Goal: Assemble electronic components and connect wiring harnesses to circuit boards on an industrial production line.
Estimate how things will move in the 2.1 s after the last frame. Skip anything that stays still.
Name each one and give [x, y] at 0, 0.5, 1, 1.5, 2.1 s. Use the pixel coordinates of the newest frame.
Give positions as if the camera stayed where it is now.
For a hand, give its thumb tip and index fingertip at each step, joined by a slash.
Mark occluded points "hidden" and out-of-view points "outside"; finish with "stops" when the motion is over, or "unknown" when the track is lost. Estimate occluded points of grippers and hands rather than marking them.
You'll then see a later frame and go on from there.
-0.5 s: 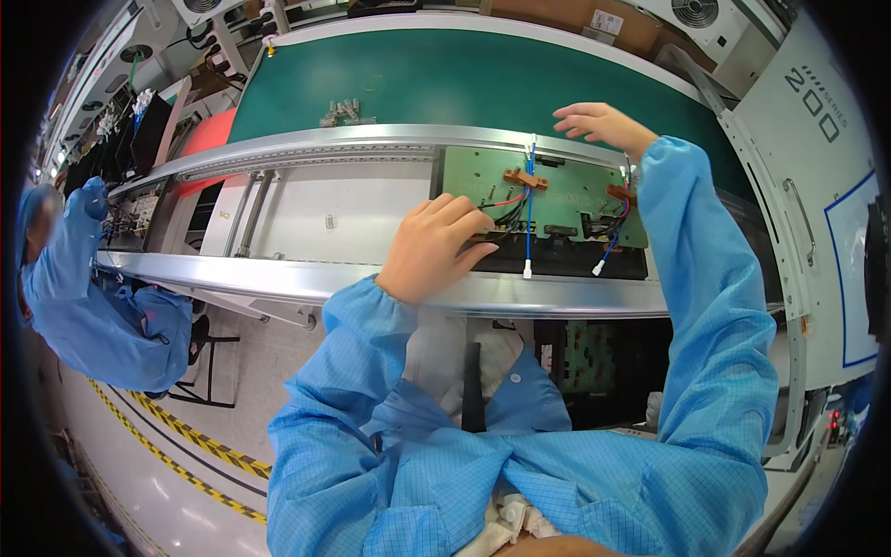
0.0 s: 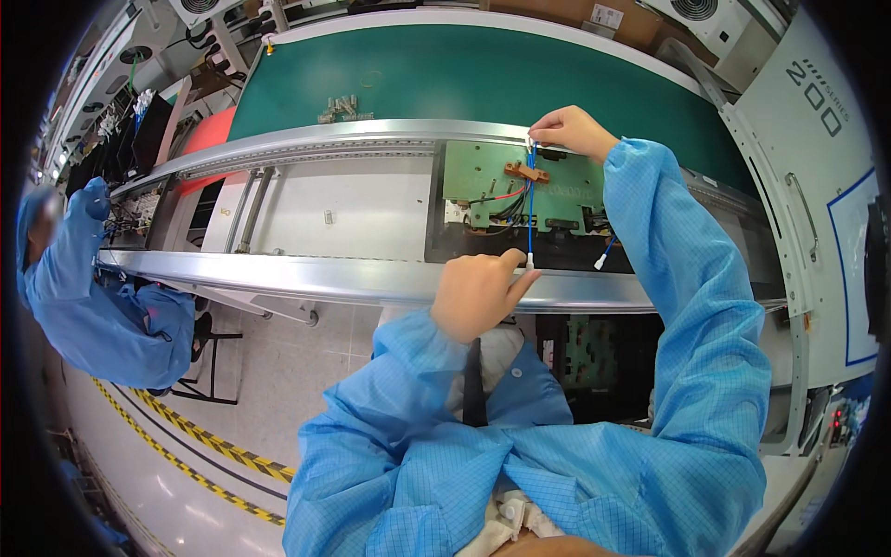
left hand: [535, 274]/[516, 268] [538, 269]/[520, 268] [551, 268]/[536, 264] [532, 240]/[534, 241] [532, 244]/[524, 240]
right hand: [535, 134]/[533, 135] [542, 137]/[536, 130] [555, 213]/[545, 231] [546, 207]/[549, 233] [609, 171]/[600, 191]

